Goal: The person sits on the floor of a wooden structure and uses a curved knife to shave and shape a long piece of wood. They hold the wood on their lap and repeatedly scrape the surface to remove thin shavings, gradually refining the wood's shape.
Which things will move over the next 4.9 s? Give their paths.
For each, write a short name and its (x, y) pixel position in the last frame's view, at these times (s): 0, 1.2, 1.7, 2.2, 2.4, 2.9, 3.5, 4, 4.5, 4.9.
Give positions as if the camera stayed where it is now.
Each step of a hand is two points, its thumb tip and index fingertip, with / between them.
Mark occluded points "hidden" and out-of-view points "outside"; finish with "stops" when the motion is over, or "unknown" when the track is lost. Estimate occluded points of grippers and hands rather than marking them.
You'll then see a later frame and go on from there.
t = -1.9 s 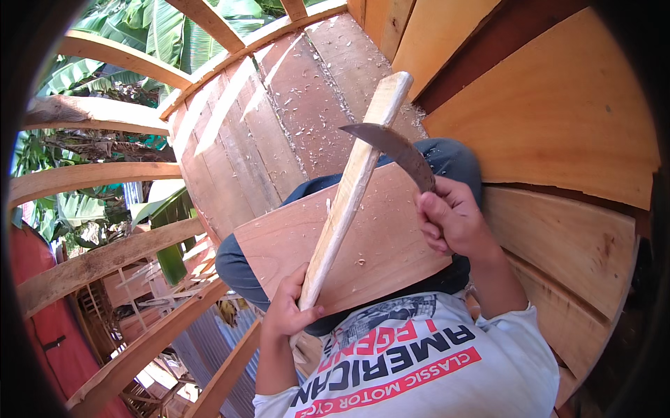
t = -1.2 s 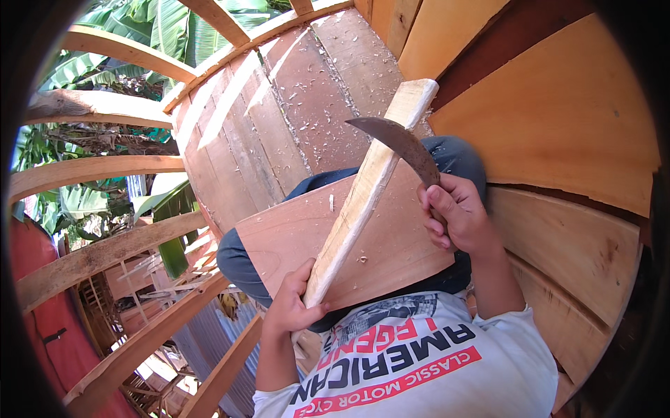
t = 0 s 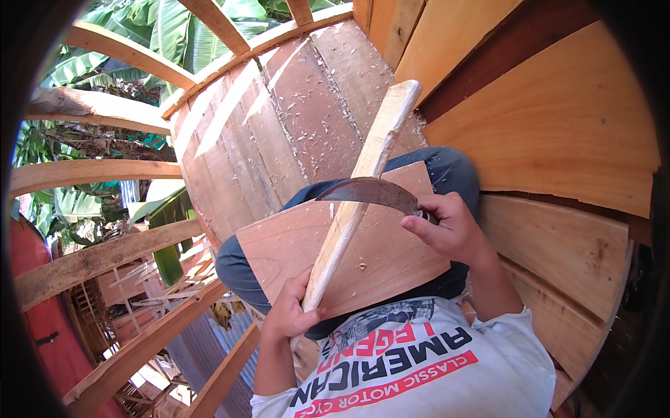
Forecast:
curved knife: (392, 195) (523, 120) (415, 163) (410, 162) (408, 169) (407, 164) (415, 162) (402, 167) (409, 164) (418, 152)
long pale piece of wood: (359, 193) (331, 189) (360, 195) (355, 192) (345, 190) (362, 194) (354, 191) (354, 191) (365, 196) (368, 195)
left hand: (330, 313)/(327, 278) (316, 315)/(321, 282) (331, 311)/(327, 282) (331, 312)/(323, 285) (325, 312)/(319, 288) (330, 309)/(328, 282) (329, 311)/(322, 286) (331, 307)/(328, 276) (335, 302)/(333, 263) (337, 305)/(334, 266)
right hand: (401, 222)/(408, 219) (488, 135)/(484, 153) (409, 192)/(422, 192) (411, 201)/(411, 193) (435, 212)/(413, 210) (426, 192)/(423, 199) (421, 206)/(423, 214) (412, 210)/(410, 220) (418, 200)/(420, 216) (432, 187)/(429, 203)

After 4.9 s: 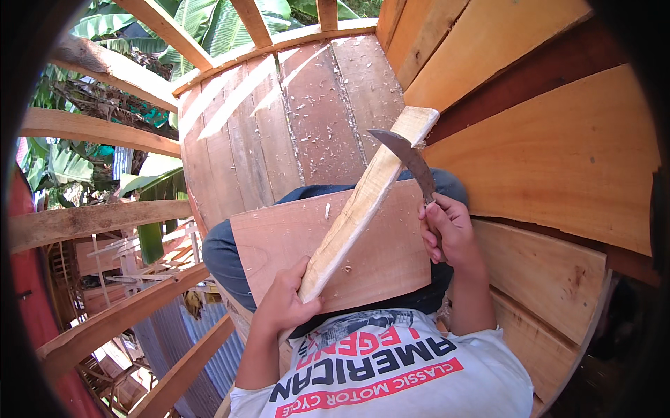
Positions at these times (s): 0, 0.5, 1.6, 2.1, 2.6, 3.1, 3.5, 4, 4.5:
curved knife: (419, 169) (509, 155) (429, 172) (423, 165) (464, 161) (364, 219) (371, 226) (343, 262) (349, 252)
long pale piece of wood: (364, 204) (362, 203) (371, 205) (373, 205) (360, 197) (343, 188) (331, 200) (319, 265) (324, 267)
left hand: (319, 304)/(321, 267) (317, 304)/(320, 270) (323, 303)/(324, 270) (322, 302)/(322, 275) (321, 303)/(321, 262) (326, 291)/(318, 255) (321, 298)/(304, 278) (310, 347)/(288, 337) (311, 345)/(296, 336)
right hand: (427, 203)/(421, 218) (492, 170)/(483, 180) (415, 217)/(423, 222) (412, 202)/(420, 212) (440, 189)/(443, 201) (373, 242)/(381, 231) (372, 238)/(392, 239) (349, 272)/(378, 264) (351, 263)/(382, 252)

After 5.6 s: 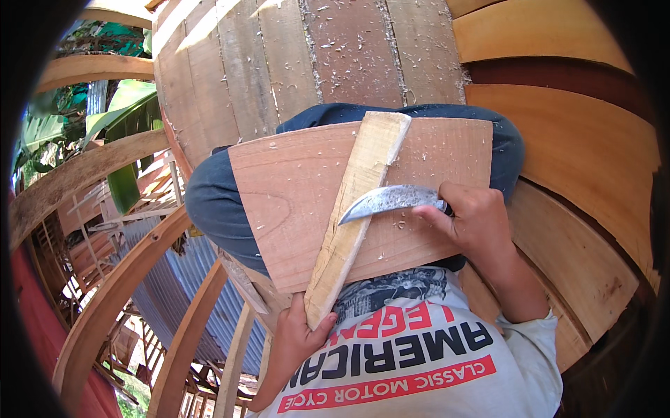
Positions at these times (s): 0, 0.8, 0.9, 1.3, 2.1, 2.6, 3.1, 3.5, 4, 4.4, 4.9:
curved knife: (404, 196) (398, 181) (381, 213) (399, 165) (386, 205) (381, 214) (375, 223) (404, 171) (441, 130) (450, 137) (460, 131)
right hand: (409, 217)/(443, 213) (408, 205)/(440, 204) (398, 226)/(428, 220) (410, 190)/(442, 195) (400, 222)/(429, 221) (396, 223)/(427, 219) (393, 221)/(428, 215) (407, 197)/(442, 198) (447, 157)/(471, 174) (457, 165)/(474, 182) (466, 154)/(481, 167)

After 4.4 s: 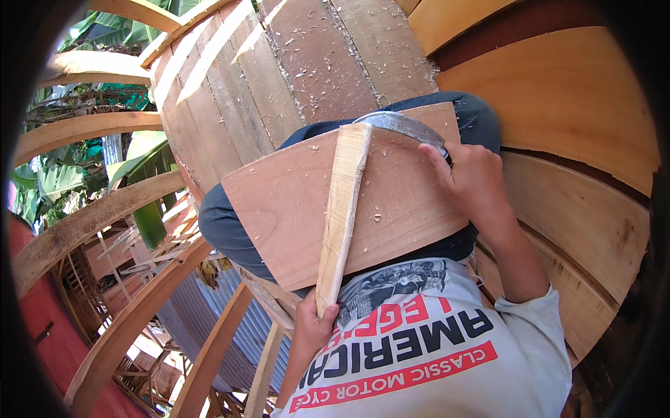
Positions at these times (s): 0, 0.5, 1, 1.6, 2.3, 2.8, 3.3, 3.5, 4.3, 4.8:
curved knife: (411, 127) (418, 119) (426, 116) (441, 109) (393, 186) (394, 183) (418, 152) (388, 168) (402, 142) (377, 212)
right hand: (421, 150)/(449, 164) (426, 138)/(452, 148) (429, 143)/(457, 155) (439, 133)/(465, 149) (405, 200)/(434, 199) (413, 185)/(439, 185) (430, 167)/(452, 174) (401, 182)/(428, 182) (425, 146)/(449, 157) (392, 227)/(409, 213)

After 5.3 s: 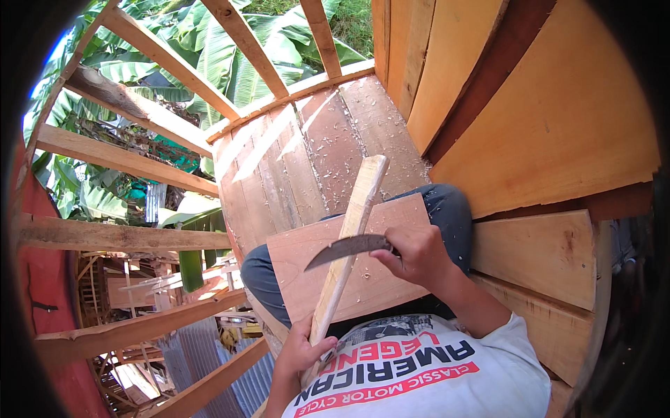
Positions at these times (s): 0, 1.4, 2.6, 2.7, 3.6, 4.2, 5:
curved knife: (361, 245) (400, 194) (462, 163) (430, 182) (402, 190) (389, 221) (485, 151)
long pale piece of wood: (344, 252) (362, 232) (376, 240) (350, 225) (358, 228) (363, 236) (352, 240)
left hand: (336, 342)/(326, 314) (341, 328)/(328, 314) (347, 332)/(338, 319) (333, 323)/(325, 315) (338, 327)/(327, 312) (340, 330)/(329, 316) (335, 335)/(337, 321)
right hand: (368, 255)/(394, 246) (415, 231)/(411, 233) (432, 197)/(440, 210) (419, 227)/(429, 233) (405, 229)/(414, 234) (401, 257)/(415, 256) (449, 182)/(458, 195)

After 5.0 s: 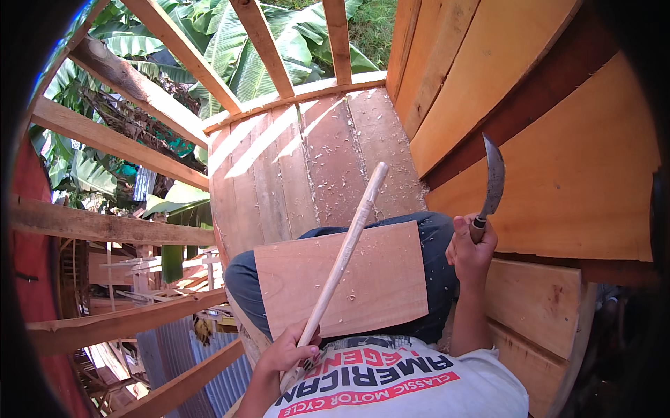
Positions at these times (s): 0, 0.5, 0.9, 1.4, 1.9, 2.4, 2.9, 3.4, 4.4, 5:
curved knife: (492, 192) (401, 222) (459, 205) (399, 223) (403, 231) (404, 248) (417, 245) (395, 282) (359, 268) (424, 184)
long pale piece of wood: (343, 258) (356, 255) (368, 269) (348, 258) (348, 264) (347, 269) (359, 273) (355, 275) (348, 245) (361, 246)
left hand: (316, 351)/(319, 337) (326, 350)/(315, 333) (331, 360)/(326, 344) (324, 352)/(314, 335) (324, 356)/(314, 339) (322, 366)/(315, 346) (329, 367)/(323, 346) (324, 366)/(320, 349) (324, 339)/(318, 321) (322, 335)/(325, 321)
right hand: (451, 218)/(457, 231) (394, 262)/(409, 267) (434, 221)/(439, 233) (399, 263)/(409, 262) (401, 280)/(412, 282) (395, 292)/(408, 292) (400, 292)/(412, 289) (400, 314)/(414, 311) (382, 286)/(388, 272) (422, 215)/(435, 217)

